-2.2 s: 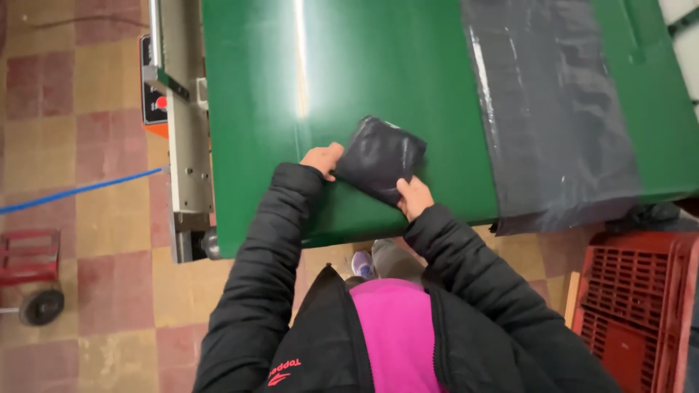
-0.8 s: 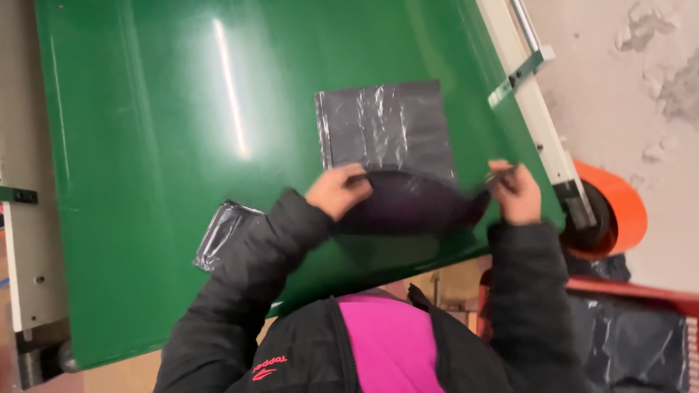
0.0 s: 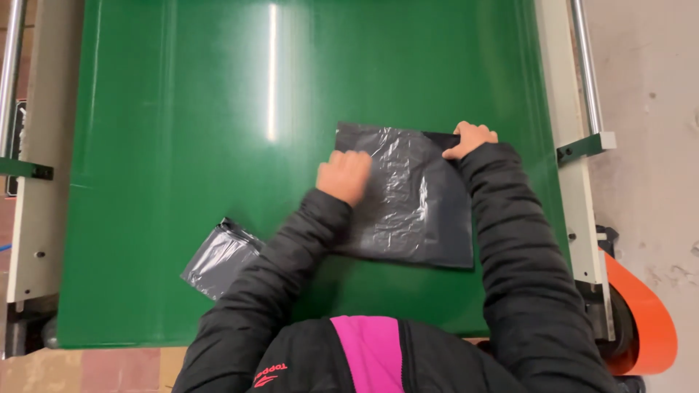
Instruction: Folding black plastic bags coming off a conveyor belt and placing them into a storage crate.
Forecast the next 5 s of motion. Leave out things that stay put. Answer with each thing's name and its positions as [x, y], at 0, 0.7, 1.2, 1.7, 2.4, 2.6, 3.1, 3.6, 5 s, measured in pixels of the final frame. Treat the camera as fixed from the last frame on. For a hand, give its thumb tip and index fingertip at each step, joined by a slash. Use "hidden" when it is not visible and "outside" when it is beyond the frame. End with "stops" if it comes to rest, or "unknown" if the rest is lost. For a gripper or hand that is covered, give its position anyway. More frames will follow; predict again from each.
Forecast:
black plastic bag: [222, 259] [222, 259] [222, 259] [222, 259] [222, 259] [231, 266] [244, 275] outside hidden
black plastic bag: [404, 196] [405, 207] [407, 228] [408, 233] [338, 260] [263, 240] [265, 255] [311, 379] outside
left hand: [361, 170]/[362, 161] [345, 182]/[343, 173] [376, 277]/[369, 267] [386, 222]/[370, 217] [306, 253]/[300, 243] [235, 227]/[225, 221] [252, 237]/[237, 231] [314, 361]/[317, 343] outside
right hand: [444, 152]/[457, 131] [447, 241]/[441, 235] [377, 282]/[371, 265] [424, 252]/[416, 239] [355, 263]/[368, 243] [284, 250]/[293, 233] [277, 258]/[301, 238] [315, 376]/[341, 329] outside

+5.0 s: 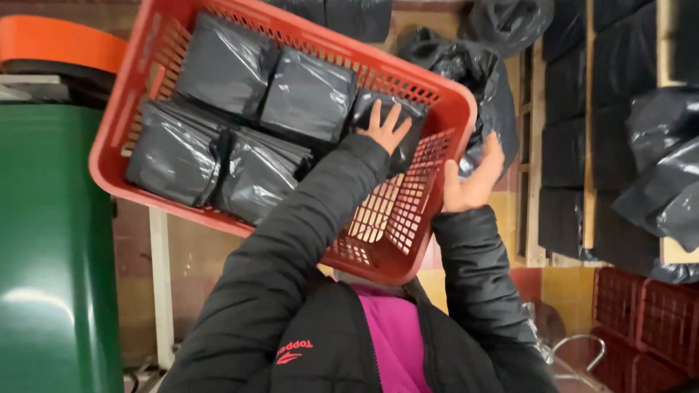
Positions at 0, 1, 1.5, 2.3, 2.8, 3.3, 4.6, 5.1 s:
black plastic bag: [389, 129] [285, 305] hidden hidden hidden hidden hidden hidden
left hand: [387, 140]/[410, 120] [242, 339]/[214, 320] outside outside outside outside outside outside
right hand: [453, 160]/[492, 136] [270, 333]/[244, 303] [148, 319]/[148, 312] outside outside outside unknown

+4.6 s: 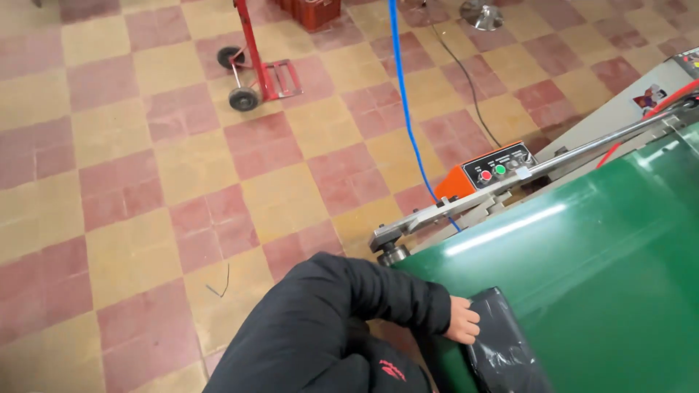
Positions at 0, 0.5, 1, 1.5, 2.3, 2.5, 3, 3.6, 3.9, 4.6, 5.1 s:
black plastic bag: [505, 347] [462, 338] [441, 338] [512, 280] stops
left hand: [462, 336]/[461, 336] [441, 326]/[449, 328] [445, 311]/[437, 298] outside outside [654, 348]/[634, 335] [680, 372]/[664, 351] [673, 361]/[657, 357] outside outside outside

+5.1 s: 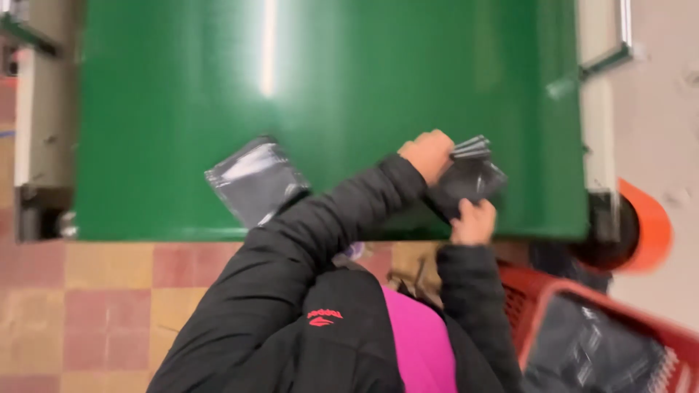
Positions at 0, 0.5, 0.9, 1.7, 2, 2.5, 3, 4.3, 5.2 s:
black plastic bag: [257, 181] [326, 194] [337, 230] outside outside hidden hidden hidden hidden
black plastic bag: [466, 180] [320, 187] [344, 228] outside outside outside hidden hidden hidden
black plastic bag: hidden hidden hidden hidden hidden [252, 220] [252, 220] [270, 160] [254, 184]
left hand: [446, 159]/[441, 152] [313, 169]/[302, 146] [330, 204]/[321, 189] [525, 371]/[547, 358] [504, 358]/[513, 349] [427, 354]/[429, 345] [198, 276]/[190, 273] [178, 115]/[191, 126] [236, 172]/[234, 163]
right hand: [463, 201]/[472, 197] [332, 209]/[341, 195] [343, 247]/[352, 234] outside outside outside [354, 306]/[352, 286] [370, 129]/[328, 147] [310, 140]/[324, 124]

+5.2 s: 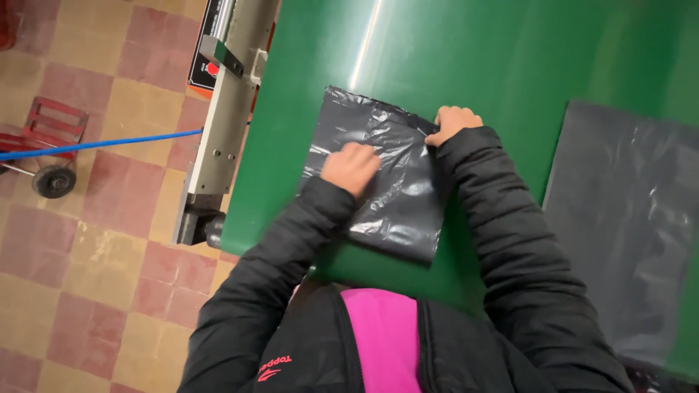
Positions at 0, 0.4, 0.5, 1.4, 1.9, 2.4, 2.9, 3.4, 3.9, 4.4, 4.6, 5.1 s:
black plastic bag: [377, 175] [371, 200] [378, 206] [422, 237] [427, 244] [399, 143] stops
black plastic bag: [625, 235] [625, 235] [625, 235] [625, 235] [625, 235] [625, 235] [603, 150] [578, 92] [584, 106] [626, 120] [625, 137] [635, 148]
left hand: [370, 164]/[371, 156] [294, 150]/[339, 158] [291, 157]/[333, 163] [390, 244]/[388, 245] [396, 222]/[378, 218] [547, 273]/[572, 263] [579, 216]/[604, 211] [515, 38]/[502, 37] [518, 60]/[504, 52] [482, 68]/[521, 85] [509, 80]/[518, 87] [526, 175]/[523, 170]
right hand: [429, 135]/[442, 120] [421, 210]/[420, 210] [419, 228]/[418, 228] [392, 273]/[384, 256] [437, 269]/[428, 254] [553, 265]/[550, 249] [677, 234]/[667, 229] [650, 66]/[672, 57] [630, 60]/[647, 37] [695, 143]/[696, 129] [662, 187]/[660, 174] [567, 196]/[578, 173]

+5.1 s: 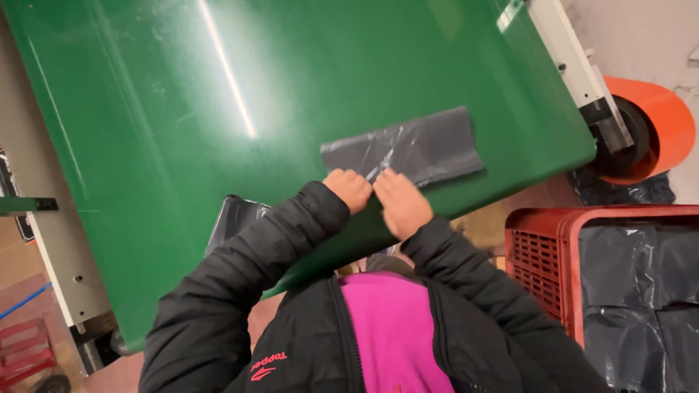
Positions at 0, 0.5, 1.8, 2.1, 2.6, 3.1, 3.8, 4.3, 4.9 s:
black plastic bag: [237, 223] [237, 223] [266, 229] [269, 255] [423, 292] [596, 371] hidden hidden hidden
black plastic bag: [404, 151] [395, 159] [240, 229] [242, 251] [419, 279] [601, 361] hidden hidden hidden
black plastic bag: hidden hidden hidden hidden hidden hidden [184, 211] [183, 195] [126, 148]
left hand: [363, 196]/[359, 194] [374, 139]/[373, 152] [252, 207]/[232, 201] [265, 235]/[252, 230] [346, 265]/[337, 244] [375, 258]/[370, 250] [291, 291]/[287, 284] [163, 289]/[174, 286] [104, 195]/[118, 196]
right hand: [387, 205]/[380, 185] [424, 176]/[422, 167] [299, 214]/[308, 199] [293, 240]/[304, 213] [457, 297]/[471, 282] outside [533, 333]/[527, 346] [285, 257]/[288, 257] [274, 143]/[263, 140]

